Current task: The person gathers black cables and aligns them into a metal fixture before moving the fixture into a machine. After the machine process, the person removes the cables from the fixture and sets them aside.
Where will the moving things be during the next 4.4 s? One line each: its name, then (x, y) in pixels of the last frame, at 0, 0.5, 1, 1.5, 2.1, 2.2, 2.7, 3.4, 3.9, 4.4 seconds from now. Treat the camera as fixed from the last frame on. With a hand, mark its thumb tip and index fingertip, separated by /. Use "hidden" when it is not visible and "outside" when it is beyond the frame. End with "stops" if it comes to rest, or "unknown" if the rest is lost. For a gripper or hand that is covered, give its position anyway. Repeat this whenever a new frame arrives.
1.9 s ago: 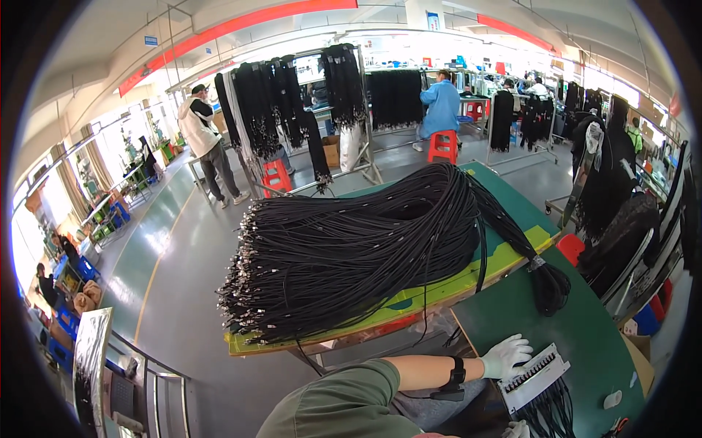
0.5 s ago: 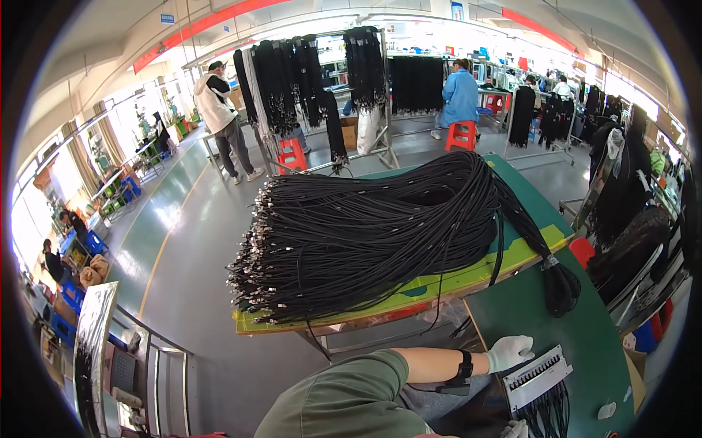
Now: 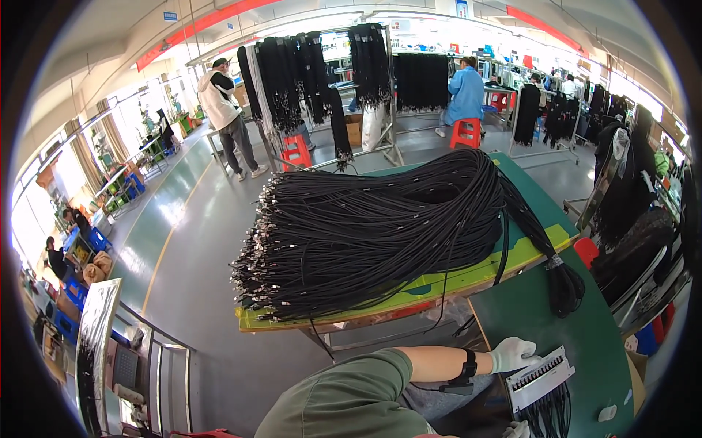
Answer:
left hand: (537, 359)/(522, 356) (539, 353)/(520, 355) (537, 348)/(531, 348) (539, 350)/(536, 346) (528, 347)/(528, 344) (523, 335)/(523, 337) (531, 331)/(534, 332) (520, 390)/(520, 394) outside (501, 405)/(512, 405)
right hand: (519, 424)/(510, 424) (520, 424)/(511, 423) (521, 424)/(511, 425) (521, 424)/(514, 423) outside outside unknown

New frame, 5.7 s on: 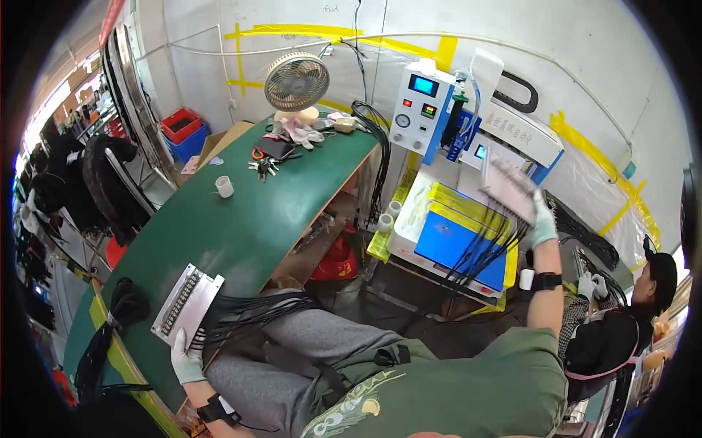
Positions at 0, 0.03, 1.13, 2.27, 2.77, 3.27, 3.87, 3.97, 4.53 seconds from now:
metal cable fixture: (509, 188) (501, 194) (472, 232) (473, 234) hidden hidden hidden hidden hidden
metal cable fixture: (188, 306) (189, 305) (182, 313) (182, 307) (196, 304) (205, 288) (190, 301) stops
bunch of black cables: (466, 268) (461, 268) (444, 303) (444, 300) hidden hidden hidden hidden hidden
bunch of black cables: (263, 308) (262, 308) (266, 316) (264, 311) (266, 298) (257, 276) hidden hidden hidden
left hand: (180, 329)/(183, 320) (180, 330)/(183, 321) (175, 337)/(181, 330) (174, 330)/(182, 325) (189, 325)/(188, 315) (210, 330)/(178, 323) (209, 329)/(206, 327) stops
right hand: (539, 186)/(527, 188) (531, 194)/(522, 197) (499, 229)/(499, 237) (508, 249)/(510, 243) (474, 254)/(483, 233) (291, 212)/(282, 214) (220, 252)/(230, 248) (217, 246)/(229, 244) (226, 231)/(233, 234)

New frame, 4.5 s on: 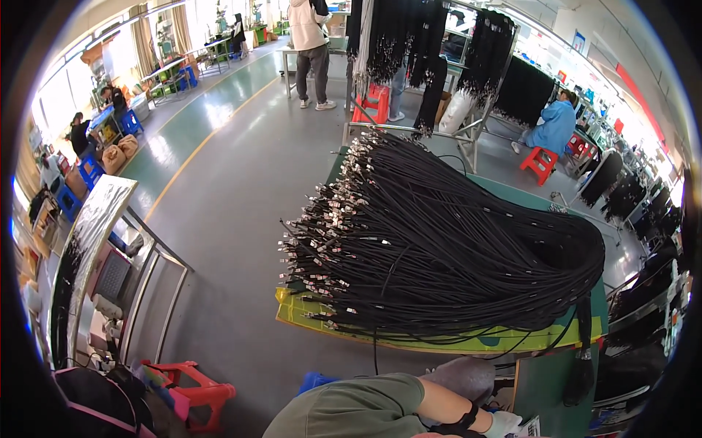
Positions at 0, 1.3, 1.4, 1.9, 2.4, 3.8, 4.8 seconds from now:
metal cable fixture: (530, 429) (521, 430) (520, 432) (518, 430) (517, 434) outside outside
bunch of black cables: hidden hidden hidden hidden hidden outside (543, 413)
tied black cable bundle: (585, 354) (585, 354) (585, 354) (585, 354) (585, 354) (585, 354) (597, 328)
left hand: outside/(512, 436) (505, 424)/(499, 420) (508, 435)/(513, 425) outside/(528, 422) outside/(528, 422) (578, 381)/(568, 400) (555, 376)/(553, 389)
right hand: outside outside outside outside outside outside (586, 355)/(589, 352)

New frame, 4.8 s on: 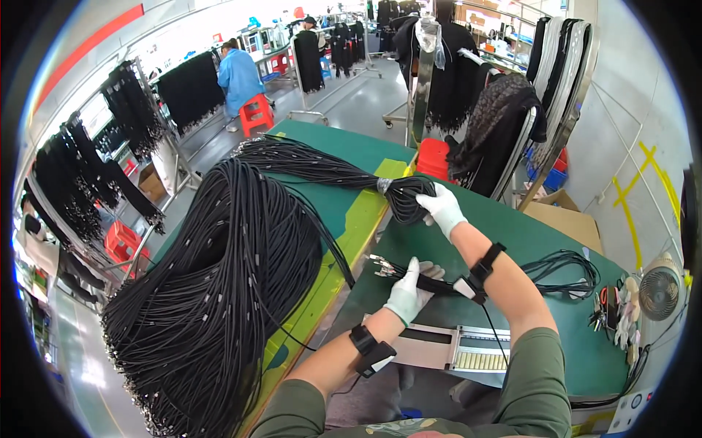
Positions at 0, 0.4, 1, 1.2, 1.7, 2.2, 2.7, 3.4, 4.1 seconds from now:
metal cable fixture: (461, 349) (461, 349) (461, 349) (454, 344) (444, 345) (437, 342) (438, 341) (448, 339) (440, 341)
bunch of black cables: (452, 288) (456, 295) (522, 281) (527, 316) stops
bunch of black cables: hidden hidden hidden hidden hidden hidden hidden (322, 210) (240, 189)
left hand: (412, 259)/(429, 264) (411, 255)/(427, 259) (442, 291)/(435, 284) (421, 331)/(421, 316) (413, 365)/(406, 355) (346, 376)/(341, 361) (229, 265)/(212, 257) (353, 214)/(350, 227) (237, 146)/(252, 142)
right hand: (416, 204)/(420, 193) (459, 292)/(461, 245) (512, 280)/(523, 259) (491, 331)/(502, 298) (479, 340)/(486, 316) (477, 331)/(483, 310) (482, 327)/(485, 309) stops

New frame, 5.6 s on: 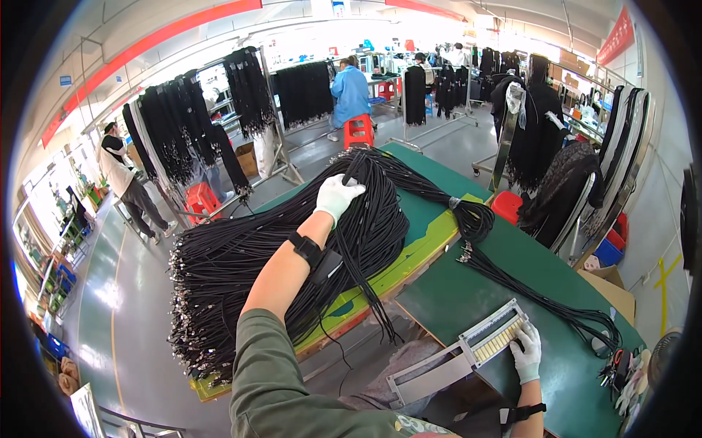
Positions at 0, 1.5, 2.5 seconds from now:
bunch of black cables: (344, 203) (274, 185) (313, 213)
left hand: (361, 186)/(355, 186) (269, 151)/(278, 158) (290, 202)/(302, 192)
right hand: (512, 346)/(516, 333) (533, 303)/(528, 292) (350, 183)/(341, 199)

